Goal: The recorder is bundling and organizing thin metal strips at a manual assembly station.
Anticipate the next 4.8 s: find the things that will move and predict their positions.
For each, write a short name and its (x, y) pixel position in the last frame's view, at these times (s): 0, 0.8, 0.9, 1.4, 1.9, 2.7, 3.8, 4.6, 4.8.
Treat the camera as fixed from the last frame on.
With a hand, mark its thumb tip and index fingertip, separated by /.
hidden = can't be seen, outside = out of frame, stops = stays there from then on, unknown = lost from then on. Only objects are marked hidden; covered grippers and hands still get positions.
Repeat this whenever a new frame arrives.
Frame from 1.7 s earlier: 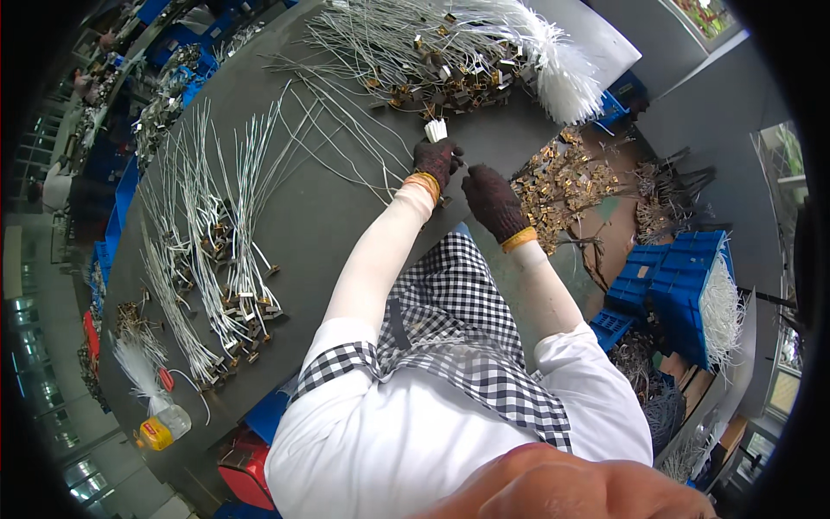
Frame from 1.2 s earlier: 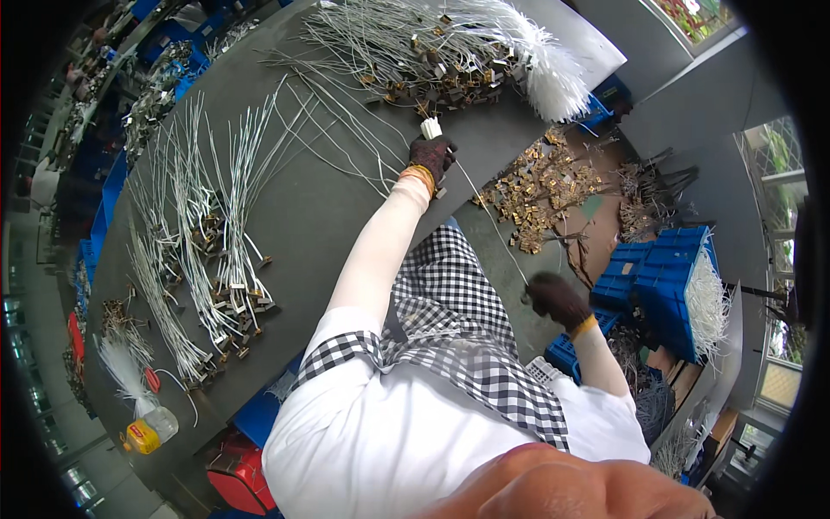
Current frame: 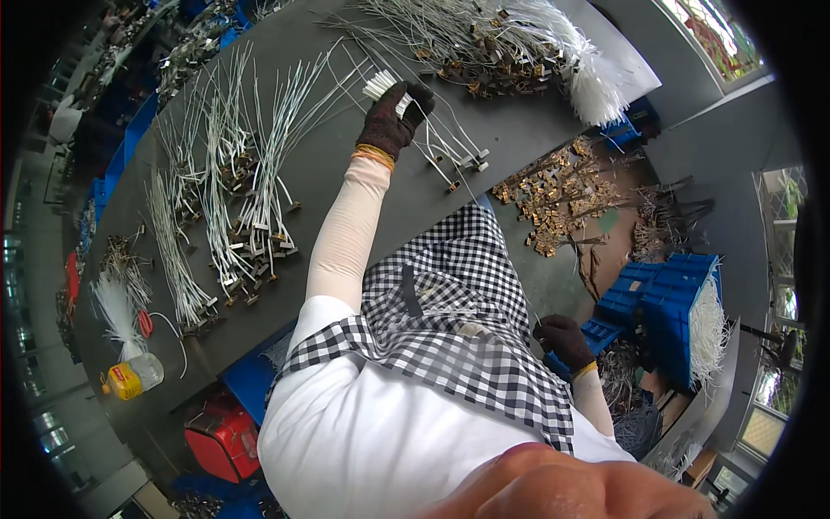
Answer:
bundle of short white sleeves: (385, 91) (392, 91) (401, 98) (429, 153) (436, 143) (434, 133) (466, 104) (439, 96) (451, 110)
thin metal strip with brass end: (464, 186) (466, 184) (464, 185) (419, 105) (426, 99) hidden hidden hidden hidden
thin metal strip with brass end: hidden hidden hidden hidden hidden (484, 75) (520, 226) (509, 215) (501, 207)
left hand: (397, 86)/(408, 87) (405, 92)/(415, 93) (414, 101)/(425, 102) (454, 181)/(454, 165) (453, 167)/(458, 153) (455, 155)/(461, 144) (478, 108)/(487, 110) (454, 98)/(466, 98) (465, 116)/(473, 117)
right hand: (542, 331)/(539, 330) (541, 330)/(538, 331) (536, 322)/(535, 323) (472, 194)/(466, 175) (464, 171)/(466, 154) (499, 130)/(504, 128) (546, 350)/(542, 354) (550, 347)/(548, 352) (539, 330)/(534, 331)

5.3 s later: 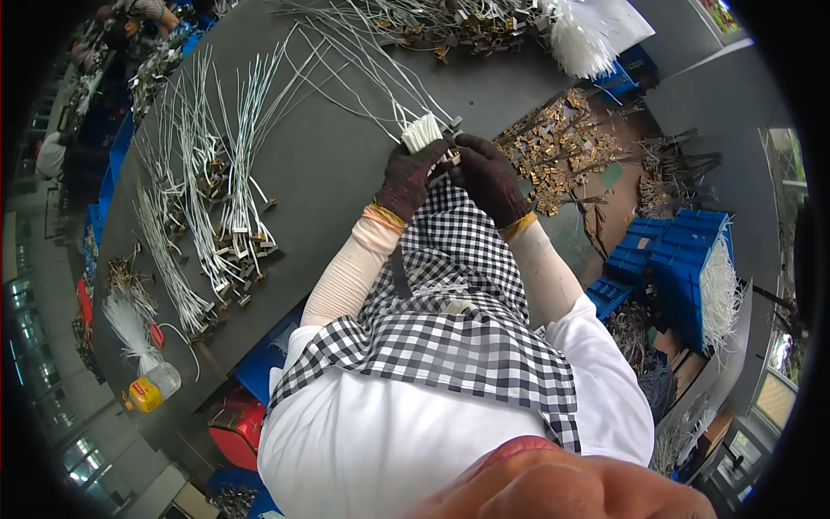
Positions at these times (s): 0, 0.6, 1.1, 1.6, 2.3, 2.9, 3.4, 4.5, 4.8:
bundle of short white sleeves: (421, 135) (362, 124) (430, 116) (472, 105) (459, 71) (424, 62) (434, 139) (373, 104) (403, 96)
thin metal strip with brass end: hidden hidden (445, 44) (461, 61) (515, 185) (494, 178) (395, 90) hidden hidden
left hand: (453, 170)/(450, 141) (391, 137)/(394, 138) (453, 126)/(460, 125) (491, 133)/(489, 122) (492, 96)/(492, 86) (450, 83)/(455, 70) (454, 159)/(455, 144) (393, 113)/(394, 118) (426, 117)/(432, 111)
right hand: (460, 158)/(453, 141) (449, 72)/(451, 56) (495, 96)/(491, 90) (510, 138)/(500, 132) (549, 308)/(545, 311) (545, 307)/(540, 308) (466, 168)/(460, 148) (480, 48)/(484, 32) (490, 67)/(495, 58)

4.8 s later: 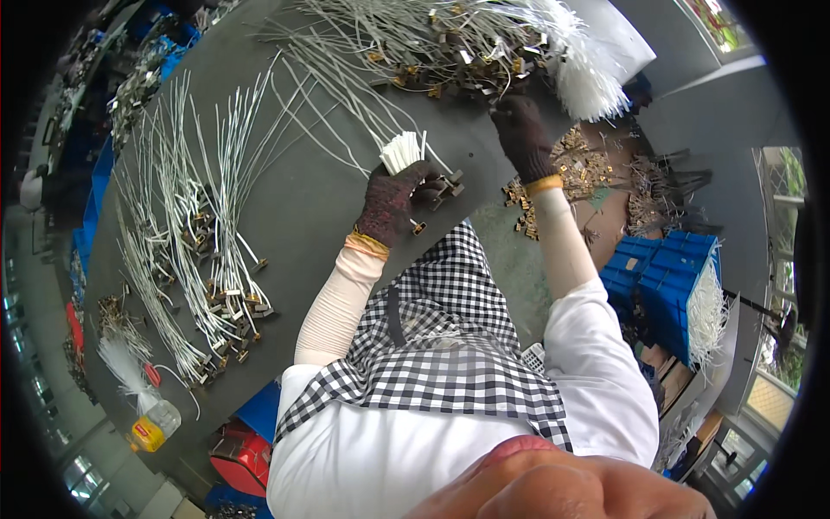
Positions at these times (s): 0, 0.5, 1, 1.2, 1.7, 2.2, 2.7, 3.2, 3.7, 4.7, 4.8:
bundle of short white sleeves: (402, 153) (482, 137) (441, 110) (432, 101) (462, 171) (384, 192) (406, 190) (371, 169) (452, 157) (410, 112) (407, 110)
thin metal strip with brass end: (499, 67) (500, 101) (526, 237) (517, 231) (487, 193) (374, 159) (398, 146) hidden hidden hidden hidden
thin metal strip with brass end: hidden hidden hidden hidden hidden hidden hidden (472, 69) (456, 110) (507, 252) (507, 252)
left hand: (427, 179)/(434, 171) (506, 160)/(506, 153) (478, 123)/(479, 114) (463, 117)/(465, 100) (483, 207)/(492, 187) (428, 223)/(425, 196) (430, 207)/(439, 199) (394, 180)/(397, 184) (480, 186)/(478, 171) (444, 129)/(444, 114) (439, 128)/(443, 117)
right hand: (495, 114)/(501, 104) (508, 217)/(509, 205) (536, 359)/(532, 363) (532, 359)/(527, 363) (513, 320)/(509, 317) (449, 276)/(439, 263) (447, 241)/(442, 225) (490, 94)/(505, 89) (520, 173)/(520, 166) (569, 353)/(565, 349) (570, 353)/(566, 349)

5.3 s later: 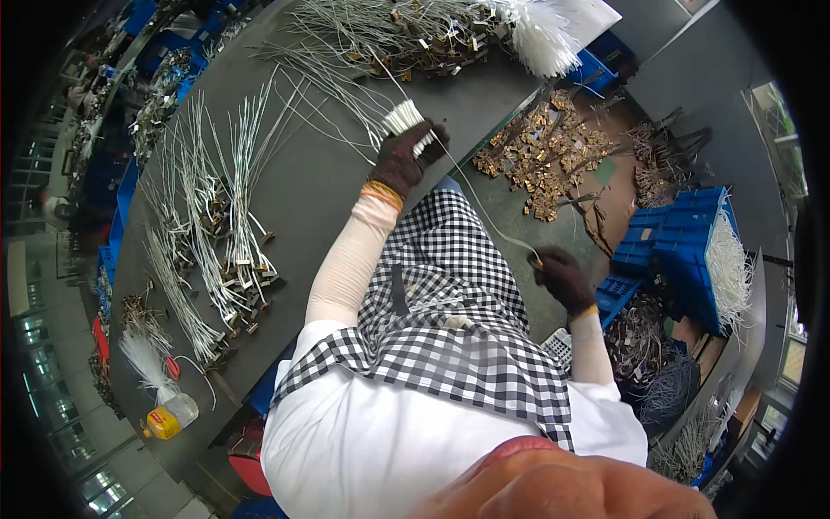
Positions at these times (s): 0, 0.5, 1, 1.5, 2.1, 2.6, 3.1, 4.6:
bundle of short white sleeves: (406, 122) (379, 162) (366, 138) (350, 137) (342, 124) (370, 126) (467, 144) (421, 160)
thin metal strip with brass end: (449, 154) (392, 110) (392, 106) (366, 99) (369, 99) hidden hidden hidden
thin metal strip with brass end: hidden hidden hidden hidden hidden (431, 58) (486, 131) (402, 112)
left hand: (436, 142)/(436, 127) (422, 176)/(420, 160) (394, 146)/(404, 141) (367, 139)/(380, 129) (359, 126)/(359, 126) (396, 138)/(401, 133) (494, 162)/(493, 156) (446, 185)/(451, 168)
right hand: (543, 261)/(534, 257) (448, 187)/(452, 165) (430, 199)/(429, 167) (420, 175)/(416, 151) (425, 132)/(426, 123) (458, 90)/(469, 83) (536, 242)/(533, 249) (461, 200)/(457, 190)

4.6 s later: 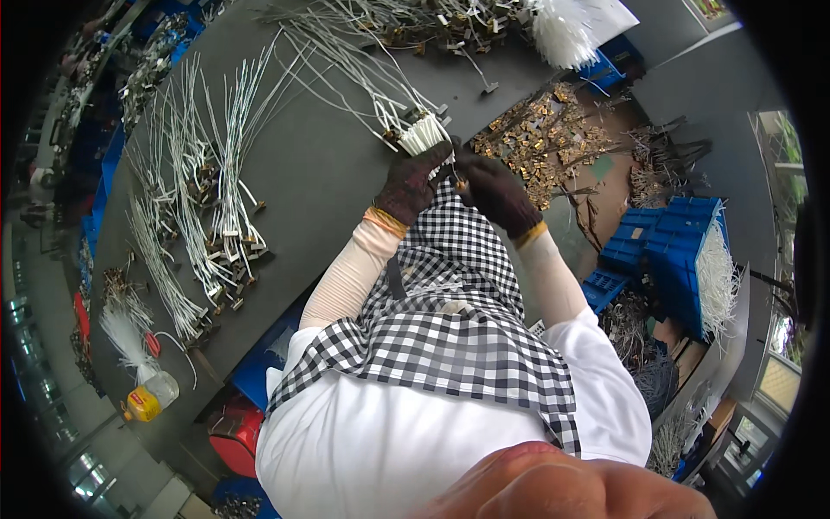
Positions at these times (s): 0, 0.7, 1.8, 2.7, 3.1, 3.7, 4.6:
bundle of short white sleeves: (424, 138) (347, 133) (380, 68) (405, 142) (365, 132) (368, 128) (449, 70)
thin metal strip with brass end: (464, 53) (457, 51) (481, 173) (375, 93) (356, 81) hidden hidden
thin metal strip with brass end: hidden hidden hidden hidden hidden (478, 10) (504, 145)
left hand: (449, 165)/(455, 148) (375, 142)/(382, 142) (398, 69)/(407, 64) (422, 152)/(428, 136) (398, 159)/(398, 135) (394, 134)/(400, 137) (463, 75)/(473, 73)
right hand: (463, 182)/(459, 171) (481, 90)/(495, 78) (542, 309)/(536, 302) (441, 176)/(444, 150) (413, 141)/(419, 118) (466, 44)/(478, 41) (535, 291)/(531, 292)

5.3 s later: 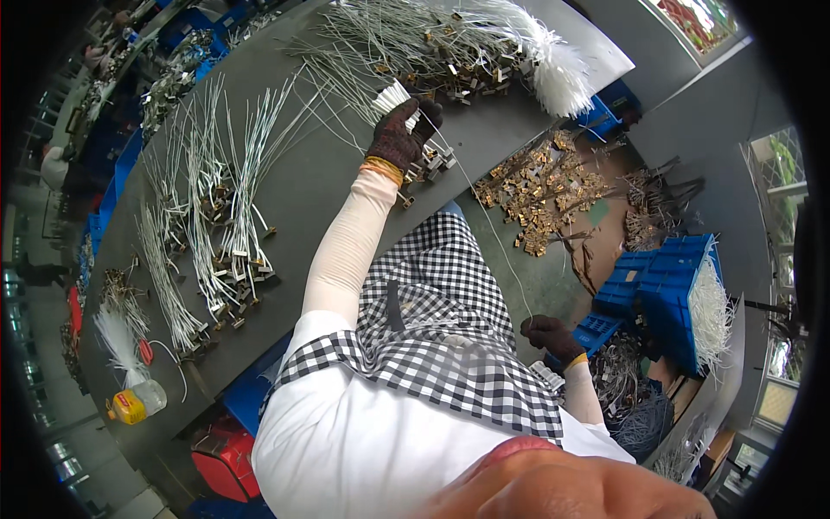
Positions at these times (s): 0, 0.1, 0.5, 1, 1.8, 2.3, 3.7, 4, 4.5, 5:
bundle of short white sleeves: (394, 101) (388, 100) (401, 113) (377, 183) (380, 174) (374, 139) (415, 147) (445, 159) (369, 104) (340, 105)
thin metal strip with brass end: (476, 193) (471, 193) (429, 173) (355, 142) (375, 128) (361, 108) hidden hidden hidden hidden
thin metal strip with brass end: hidden hidden hidden hidden hidden hidden (451, 99) (482, 157) (450, 193) (436, 195)
left hand: (411, 103)/(421, 102) (405, 102)/(416, 101) (429, 143)/(435, 124) (420, 210)/(427, 180) (407, 178)/(417, 169) (393, 143)/(393, 140) (440, 171)/(444, 161) (472, 186)/(473, 170) (384, 104)/(394, 100) (354, 102)/(362, 97)
right hand: (528, 334)/(526, 333) (527, 331)/(525, 329) (522, 308)/(518, 306) (430, 222)/(422, 204) (431, 186)/(423, 183) (424, 173)/(421, 180) (495, 143)/(490, 142) (540, 272)/(538, 269) (529, 321)/(524, 315) (533, 331)/(528, 325)

